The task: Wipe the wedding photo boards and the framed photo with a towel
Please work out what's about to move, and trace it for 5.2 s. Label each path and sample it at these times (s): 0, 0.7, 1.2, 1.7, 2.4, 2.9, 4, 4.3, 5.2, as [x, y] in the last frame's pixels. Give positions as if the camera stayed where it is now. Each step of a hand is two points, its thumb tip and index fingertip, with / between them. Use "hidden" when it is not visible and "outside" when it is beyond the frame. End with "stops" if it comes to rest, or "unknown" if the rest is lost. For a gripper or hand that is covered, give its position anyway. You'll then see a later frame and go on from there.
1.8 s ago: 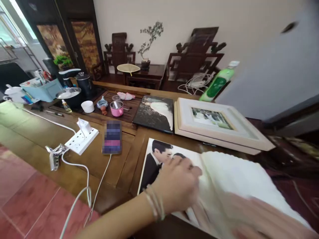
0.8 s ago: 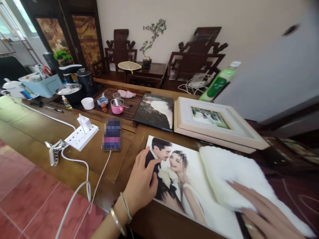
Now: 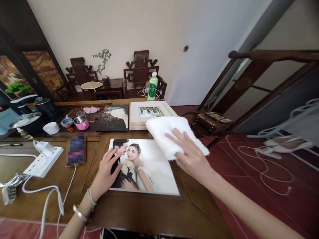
white fluffy towel: [173, 136] [161, 152] [162, 156] [165, 159] [157, 141] [172, 186] [168, 181] [157, 144] [162, 159]
right hand: [177, 152]/[173, 161] [163, 168]/[154, 169] [164, 175]/[155, 175] [165, 178]/[156, 179] [156, 153]/[147, 150] [185, 222]/[176, 225] [178, 211]/[168, 215] [160, 159]/[152, 159] [164, 178]/[156, 180]

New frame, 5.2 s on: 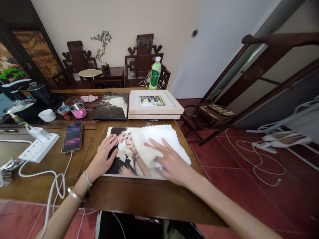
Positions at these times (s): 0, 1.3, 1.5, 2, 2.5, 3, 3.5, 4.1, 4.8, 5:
white fluffy towel: [159, 147] [157, 148] [156, 179] [146, 131] [145, 171] [141, 135] [154, 161] [129, 162] [139, 131] [121, 129]
left hand: [118, 149]/[121, 137] [117, 147]/[119, 136] [117, 148]/[120, 137] [115, 147]/[119, 136] [114, 148]/[119, 137] [114, 147]/[118, 137] [114, 148]/[119, 137] [106, 143]/[111, 131] [117, 149]/[122, 140] [117, 149]/[123, 142]
right hand: [161, 165]/[152, 167] [150, 165]/[144, 167] [148, 207]/[145, 209] [139, 144]/[133, 141] [144, 200]/[136, 200] [136, 150]/[127, 146] [152, 185]/[141, 185] [123, 192]/[117, 187] [128, 142]/[124, 141] [114, 138]/[109, 137]

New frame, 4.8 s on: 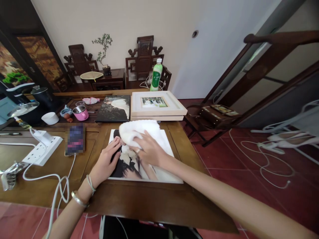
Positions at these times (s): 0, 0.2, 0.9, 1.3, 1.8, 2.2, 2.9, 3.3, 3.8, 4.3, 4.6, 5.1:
white fluffy towel: [142, 133] [125, 131] [170, 151] [171, 161] [166, 140] [175, 179] [165, 147] [168, 177] [158, 134] [162, 176] [152, 134] [155, 178]
right hand: [131, 145]/[127, 143] [117, 141]/[112, 139] [169, 172]/[163, 176] [174, 186]/[166, 190] [162, 155]/[157, 156] [179, 207]/[175, 214] [160, 165]/[155, 167] [170, 206]/[167, 212] [151, 145]/[147, 145] [160, 205]/[155, 207] [149, 148]/[141, 147] [149, 208]/[150, 212]

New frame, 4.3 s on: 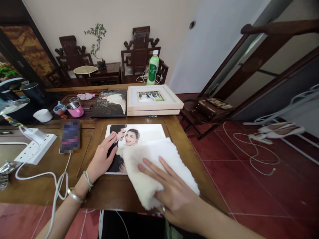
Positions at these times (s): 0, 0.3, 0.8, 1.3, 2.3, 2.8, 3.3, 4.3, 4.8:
white fluffy towel: [159, 170] [148, 129] [151, 172] [143, 128] [141, 130] [141, 179] [167, 147] [164, 128] [169, 160]
left hand: [117, 147]/[119, 136] [117, 147]/[120, 136] [117, 147]/[119, 136] [115, 146]/[118, 135] [115, 146]/[119, 136] [107, 143]/[114, 132] [118, 149]/[120, 137] [118, 148]/[120, 139] [119, 149]/[120, 136]
right hand: [156, 198]/[152, 200] [145, 142]/[138, 142] [146, 201]/[147, 205] [139, 145]/[131, 141] [133, 143]/[125, 137] [145, 213]/[129, 203] [164, 160]/[156, 161] [161, 139]/[155, 140] [176, 186]/[168, 191]

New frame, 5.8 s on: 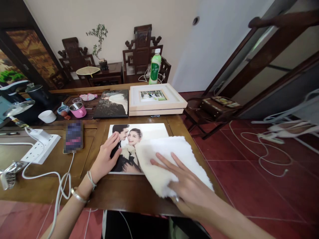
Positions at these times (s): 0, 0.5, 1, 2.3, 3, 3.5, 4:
white fluffy towel: [170, 165] [159, 128] [168, 181] [153, 153] [144, 132] [151, 157] [146, 132]
right hand: [175, 190]/[164, 193] [157, 137]/[150, 138] [179, 215]/[161, 214] [155, 176]/[140, 171] [141, 148]/[132, 144] [149, 185]/[135, 178] [141, 151]/[133, 145]

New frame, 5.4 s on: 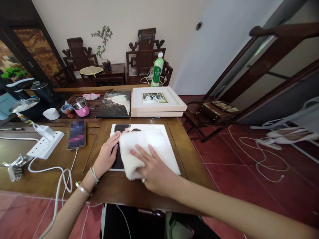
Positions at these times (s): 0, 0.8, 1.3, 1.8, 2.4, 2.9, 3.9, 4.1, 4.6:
white fluffy towel: [147, 153] [142, 170] [141, 126] [140, 125] [168, 170] [159, 128] [157, 125] [159, 130] [156, 152]
left hand: [118, 145]/[124, 136] [115, 142]/[116, 130] [122, 146]/[126, 140] [123, 146]/[127, 140] [121, 145]/[126, 139] [120, 142]/[125, 136] [120, 142]/[124, 137] [122, 143]/[125, 134] [118, 142]/[122, 132]
right hand: [141, 176]/[134, 173] [150, 200]/[138, 195] [138, 139]/[130, 139] [137, 139]/[130, 137] [164, 200]/[159, 201] [157, 137]/[151, 138] [153, 134]/[147, 135] [153, 141]/[147, 140] [155, 175]/[143, 170]

